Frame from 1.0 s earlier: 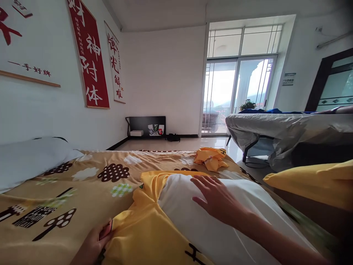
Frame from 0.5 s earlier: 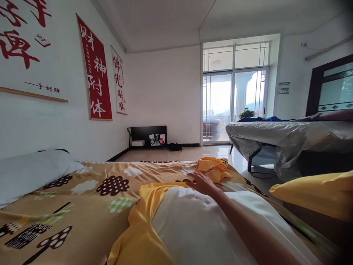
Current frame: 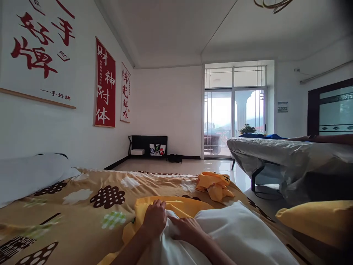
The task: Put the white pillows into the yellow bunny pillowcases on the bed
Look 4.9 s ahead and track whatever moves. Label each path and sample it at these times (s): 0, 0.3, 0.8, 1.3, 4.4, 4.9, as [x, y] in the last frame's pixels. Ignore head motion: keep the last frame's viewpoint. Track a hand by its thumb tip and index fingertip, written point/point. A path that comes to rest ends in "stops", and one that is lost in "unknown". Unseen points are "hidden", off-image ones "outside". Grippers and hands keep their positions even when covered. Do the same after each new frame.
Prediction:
white pillow: [221, 237] [220, 234] [229, 230] [216, 234] [240, 216] [241, 240]
yellow bunny pillowcase: [146, 213] [146, 213] [146, 213] [157, 214] [166, 209] [170, 215]
left hand: [160, 215]/[164, 210] [160, 211]/[163, 206] [186, 212]/[189, 210] [175, 216]/[174, 218] [155, 195]/[154, 195] [154, 189]/[152, 181]
right hand: [173, 242]/[167, 217] [172, 251]/[165, 233] unknown

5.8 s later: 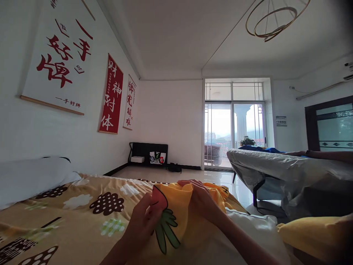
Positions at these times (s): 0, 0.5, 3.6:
left hand: [158, 207]/[158, 202] [159, 209]/[162, 213] unknown
right hand: [186, 188]/[178, 187] [185, 199]/[176, 197] [185, 207]/[187, 217]

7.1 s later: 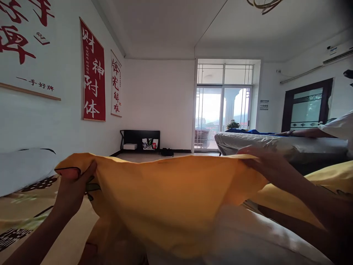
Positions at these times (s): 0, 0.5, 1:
white pillow: [243, 239] [214, 247] [214, 236]
yellow bunny pillowcase: [163, 199] [145, 199] [131, 229]
right hand: [242, 164]/[236, 164] [253, 211]/[240, 203] [212, 180]/[207, 177]

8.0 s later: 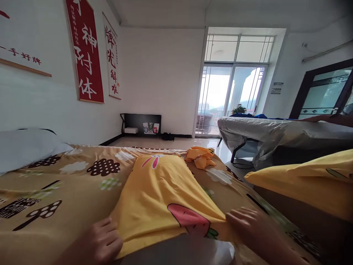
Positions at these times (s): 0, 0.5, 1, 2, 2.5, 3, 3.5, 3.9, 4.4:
white pillow: [185, 252] [185, 252] [185, 252] [185, 252] [185, 252] [185, 252] [175, 221] [174, 185] [174, 191]
yellow bunny pillowcase: [165, 202] [168, 186] [170, 175] [167, 179] [166, 173] [165, 175] [166, 169] stops

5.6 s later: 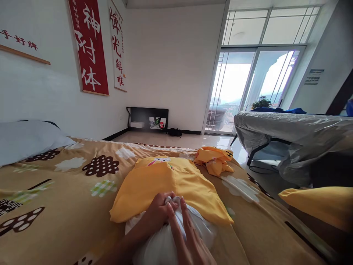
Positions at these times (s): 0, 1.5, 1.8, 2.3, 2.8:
white pillow: [165, 236] [157, 236] [155, 230] [156, 236] [157, 230]
yellow bunny pillowcase: [168, 184] [174, 186] [179, 185] stops
left hand: [178, 202]/[175, 206] [136, 202]/[145, 200] [141, 174]/[143, 173] [154, 192]/[159, 176] [146, 184]/[155, 178]

